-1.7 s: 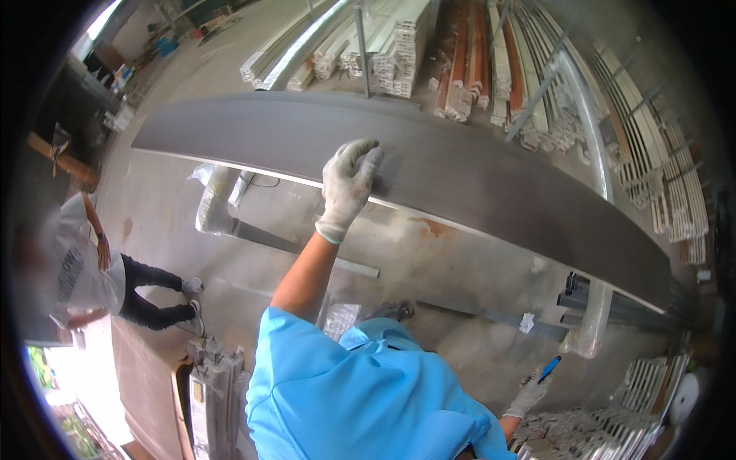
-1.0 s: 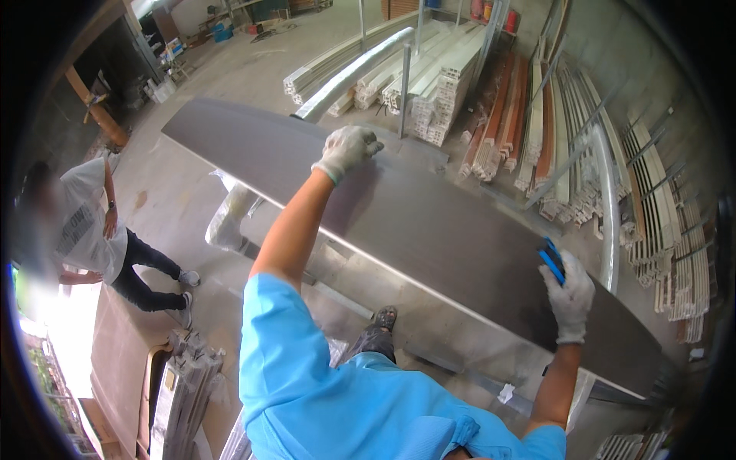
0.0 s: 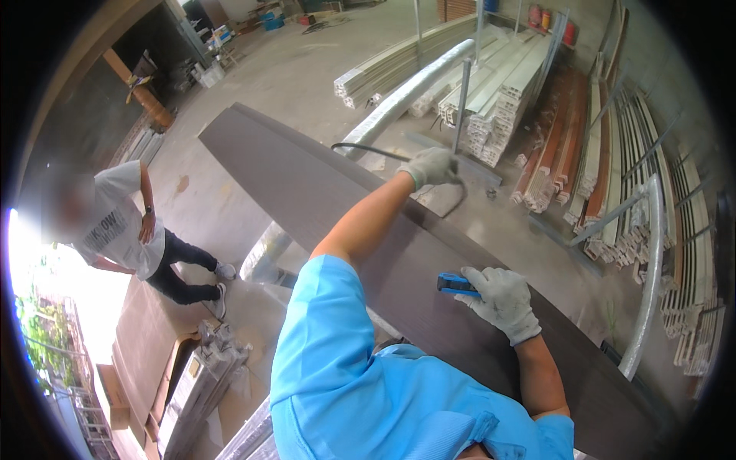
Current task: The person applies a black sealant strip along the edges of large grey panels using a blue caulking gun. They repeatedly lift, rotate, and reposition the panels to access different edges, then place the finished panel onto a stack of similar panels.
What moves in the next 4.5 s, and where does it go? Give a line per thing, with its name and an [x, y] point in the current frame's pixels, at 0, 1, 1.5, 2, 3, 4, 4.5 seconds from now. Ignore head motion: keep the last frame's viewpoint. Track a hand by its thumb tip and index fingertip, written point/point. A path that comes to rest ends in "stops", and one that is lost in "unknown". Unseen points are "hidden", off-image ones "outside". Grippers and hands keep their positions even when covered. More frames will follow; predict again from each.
blue hand tool: [459, 285] [556, 319] [535, 373] outside outside [622, 434] [644, 429]
black sealant strip: [443, 178] [425, 247] [433, 344] outside [509, 409] [561, 420] [617, 444]
left hand: [454, 184]/[451, 173] [368, 211]/[336, 180] [503, 355]/[515, 340] outside [443, 446]/[441, 426] outside/[443, 455] outside
right hand: [459, 299]/[469, 275] [554, 320]/[565, 312] [541, 378]/[549, 371] outside outside [616, 441]/[627, 431] [641, 433]/[649, 427]

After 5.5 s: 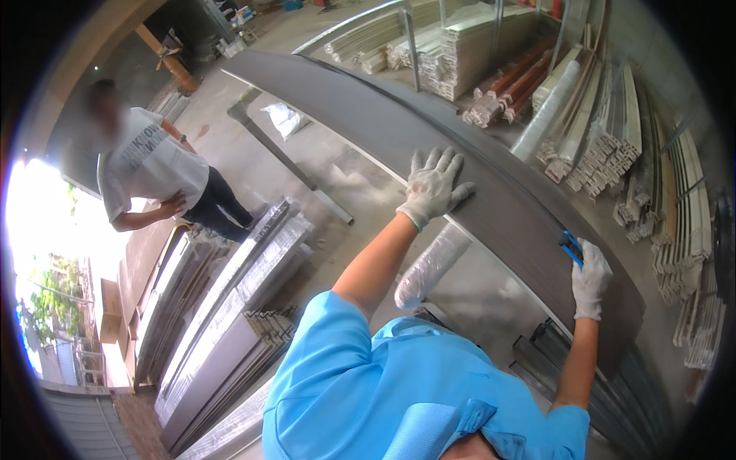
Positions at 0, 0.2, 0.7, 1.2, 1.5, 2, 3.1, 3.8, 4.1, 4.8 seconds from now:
blue hand tool: [573, 248] [577, 250] [578, 250] [625, 294] [678, 347] [649, 319] [645, 320] [643, 325] [660, 304] [658, 301]
black sealant strip: [460, 146] [457, 139] [449, 134] [488, 148] [527, 171] [572, 226] [582, 229] [561, 223] [550, 192] [550, 185]
left hand: [473, 187]/[459, 154] [471, 182]/[455, 149] [510, 210]/[514, 183] [606, 274]/[604, 262] [652, 337]/[653, 325] [624, 283]/[627, 278] [624, 328]/[630, 301] [626, 334]/[629, 312] [633, 329]/[635, 308] [642, 319]/[641, 304]
right hand: [580, 257]/[582, 240] [584, 258]/[587, 243] [586, 258]/[589, 242] [627, 297]/[632, 283] [670, 339]/[673, 333] [643, 320]/[647, 315] [634, 329]/[632, 325] [634, 332]/[633, 329] [645, 313]/[648, 301] [645, 315]/[649, 310]

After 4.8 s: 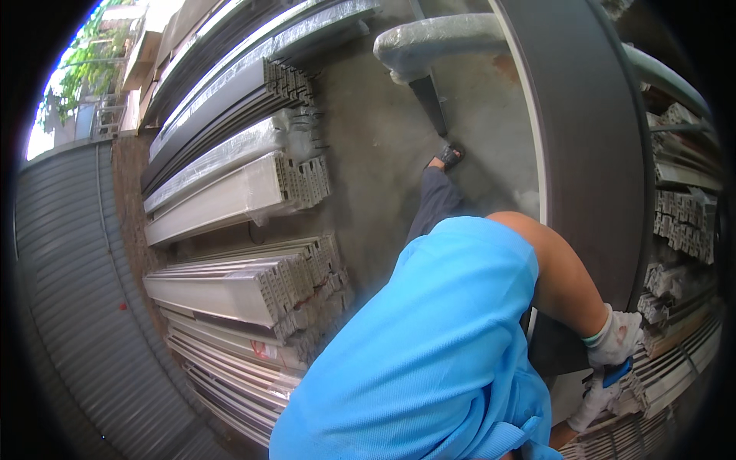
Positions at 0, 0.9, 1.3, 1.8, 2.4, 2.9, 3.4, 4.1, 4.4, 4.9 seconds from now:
blue hand tool: [618, 373] [624, 350] [618, 346] [616, 327] [593, 367] [629, 302] [637, 174] [643, 155] [633, 92] [632, 99]
black sealant strip: [638, 132] [633, 89] [639, 95] [637, 97] [639, 102] [607, 51] [595, 34] outside outside outside
left hand: [597, 363]/[610, 349] [629, 170]/[630, 164] [632, 167]/[635, 163] [633, 175]/[631, 166] [633, 172]/[633, 166] [604, 32]/[608, 35] [591, 1]/outside [596, 8]/[587, 5] outside outside
right hand: [600, 365]/[605, 367] [617, 363]/[628, 351] [613, 359]/[622, 346] [611, 335]/[622, 329] [587, 377]/[597, 372] [625, 311]/[636, 305] [637, 184]/[643, 177] [638, 153]/[643, 143] [629, 92]/[636, 91] [628, 97]/[638, 97]

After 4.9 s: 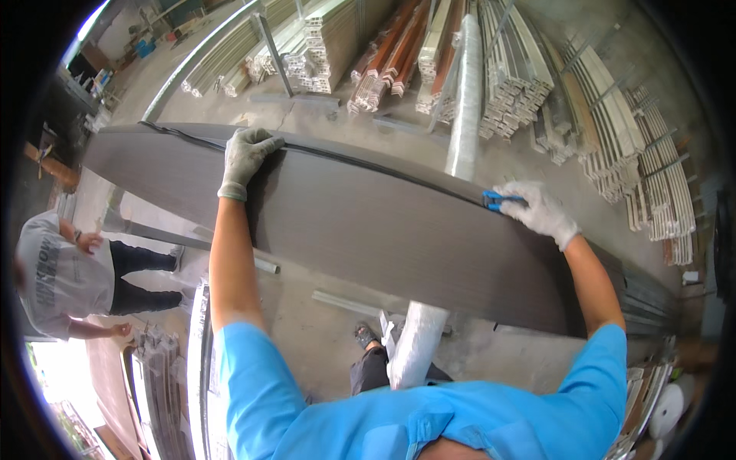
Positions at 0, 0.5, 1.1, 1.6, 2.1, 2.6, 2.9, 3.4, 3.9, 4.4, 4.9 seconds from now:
blue hand tool: [499, 201] [351, 151] [374, 151] [440, 177] [340, 156] [277, 142] [293, 145] [190, 131] [249, 136] stops
black sealant strip: [293, 147] [302, 147] [264, 134] [307, 160] [281, 157] [260, 153] [252, 155] [205, 145] [202, 150] [177, 140] [183, 143]
left hand: [278, 140]/[272, 141] [291, 138]/[284, 139] [224, 126]/[224, 125] [212, 130]/[209, 138] [212, 134]/[206, 141] [181, 129]/[183, 129] [168, 130]/[168, 132] [171, 128]/[170, 130] [144, 132]/[145, 132] stops
right hand: [499, 207]/[497, 190] [359, 156]/[361, 146] [376, 158]/[378, 144] [441, 185]/[439, 171] [341, 161]/[342, 149] [279, 146]/[284, 138] [289, 149]/[295, 139] [192, 133]/[199, 130] [247, 140]/[253, 129] stops

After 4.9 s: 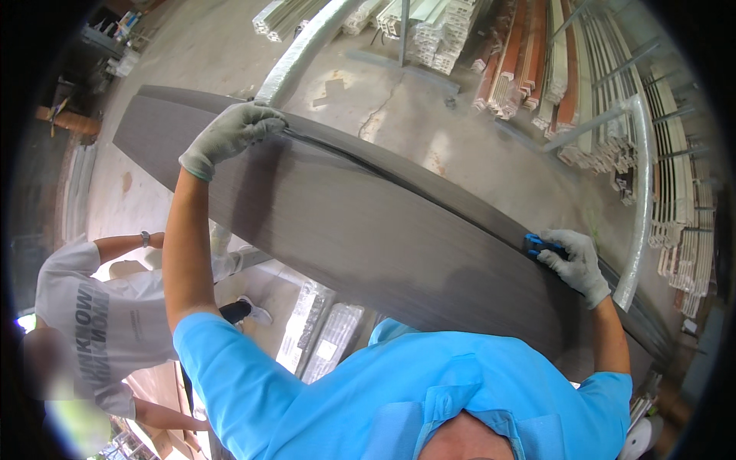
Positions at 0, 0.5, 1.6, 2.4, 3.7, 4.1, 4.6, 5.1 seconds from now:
blue hand tool: [542, 246] [475, 206] [379, 153] [394, 152] [400, 154] [397, 153] [396, 154] [335, 124]
black sealant strip: [397, 181] [385, 173] [350, 153] [342, 153] [342, 163] [348, 163] [350, 164] [321, 153]
left hand: [281, 127]/[284, 125] [284, 127]/[285, 122] [285, 122]/[286, 118] [286, 132]/[286, 124] [303, 146]/[300, 141] [299, 140]/[296, 140] [299, 137]/[297, 138] [304, 149]/[304, 139]
right hand: [541, 256]/[543, 236] [480, 215]/[481, 197] [389, 163]/[391, 151] [386, 166]/[401, 146] [385, 163]/[399, 159] [380, 160]/[400, 155] [378, 161]/[398, 154] [333, 129]/[350, 123]

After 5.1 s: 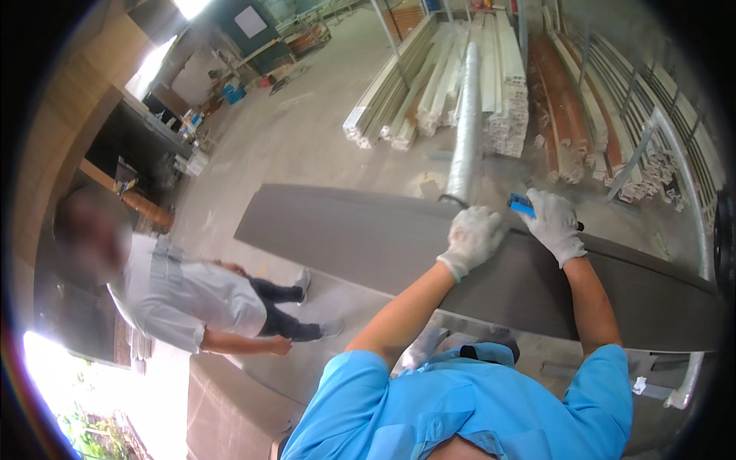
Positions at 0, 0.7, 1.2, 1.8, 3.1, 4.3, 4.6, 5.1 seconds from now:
blue hand tool: [522, 207] [533, 202] [533, 214] [535, 219] [541, 222] [522, 226] [446, 205] [472, 217]
black sealant strip: [517, 231] [506, 211] [501, 228] [503, 237] [471, 226] [445, 226] [419, 209] [379, 207]
left hand: [505, 229]/[499, 222] [400, 185]/[398, 164] [422, 131]/[419, 132] [434, 191]/[452, 192] [383, 202]/[386, 197] [386, 204]/[381, 205] [394, 199]/[393, 195] [260, 189]/[264, 190]
right hand: [521, 211]/[535, 204] [527, 204]/[542, 203] [529, 214]/[541, 214] [530, 222]/[538, 214] [543, 229]/[542, 213] [523, 232]/[524, 222] [445, 211]/[444, 200] [472, 224]/[476, 211]

